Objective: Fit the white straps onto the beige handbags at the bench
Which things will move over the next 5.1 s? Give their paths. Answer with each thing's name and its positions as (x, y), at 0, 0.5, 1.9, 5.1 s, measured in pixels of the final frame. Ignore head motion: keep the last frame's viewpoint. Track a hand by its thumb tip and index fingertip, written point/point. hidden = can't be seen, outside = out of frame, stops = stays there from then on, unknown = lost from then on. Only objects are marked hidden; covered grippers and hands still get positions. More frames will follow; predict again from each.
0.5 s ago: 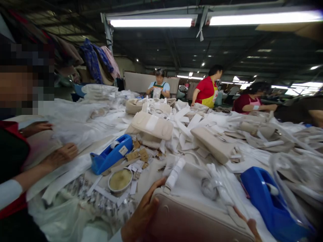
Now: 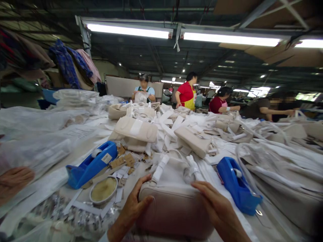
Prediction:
left hand: (150, 196)/(149, 177) (152, 202)/(144, 188) (153, 199)/(149, 189) (150, 193)/(150, 186)
right hand: (201, 194)/(192, 186) (176, 192)/(158, 189) (162, 205)/(163, 198) (202, 222)/(200, 202)

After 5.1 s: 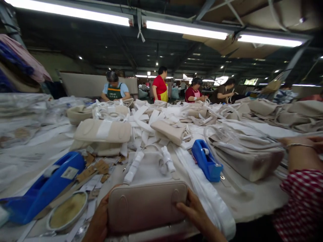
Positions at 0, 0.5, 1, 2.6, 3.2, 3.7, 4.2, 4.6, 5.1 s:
beige handbag with wrapped straps: (147, 202) (146, 199) (147, 202) (147, 197) (145, 178) (143, 176) (149, 173) (146, 198) (146, 201)
right hand: (177, 203)/(176, 186) (177, 194)/(176, 174) (177, 192)/(177, 177) (165, 175)/(159, 168) (145, 174)/(144, 168) (143, 172)/(142, 161) (144, 170)/(145, 157) (152, 173)/(146, 158) (151, 173)/(142, 162)

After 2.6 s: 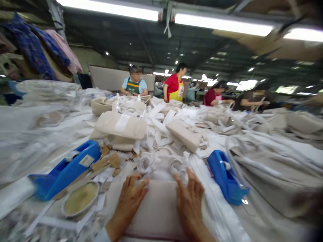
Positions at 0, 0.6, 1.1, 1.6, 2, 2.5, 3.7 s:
beige handbag with wrapped straps: (157, 205) (155, 181) (154, 179) (160, 177) (155, 205) (155, 207) (166, 186)
left hand: (144, 187)/(148, 180) (148, 170)/(145, 162) (151, 169)/(148, 164) (151, 164)/(150, 154) (149, 163)/(149, 157) (148, 158)/(145, 153) (170, 151)/(168, 157)
right hand: (179, 185)/(173, 175) (156, 176)/(156, 170) (154, 175)/(155, 162) (155, 173)/(158, 159) (164, 178)/(159, 161) (163, 178)/(154, 163) (158, 176)/(152, 172)

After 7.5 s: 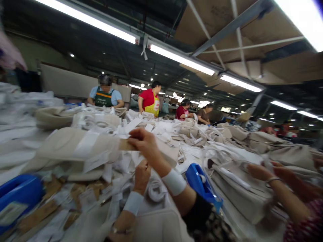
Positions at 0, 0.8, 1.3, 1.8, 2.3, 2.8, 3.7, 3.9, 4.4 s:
beige handbag with wrapped straps: hidden outside (158, 233) (156, 233) (158, 221) outside (161, 206) (160, 201) (163, 199)
brown cardboard hang tag: (126, 145) (168, 159) (175, 172) (173, 171) (171, 171) (169, 171) (173, 185) (173, 188) (174, 183)
right hand: (128, 142)/(128, 136) (168, 157)/(169, 154) (174, 163)/(174, 164) (160, 173)/(157, 172) (166, 161)/(165, 162) (184, 146)/(185, 146) (164, 163)/(161, 163) (161, 166)/(163, 155) (160, 165)/(161, 170)

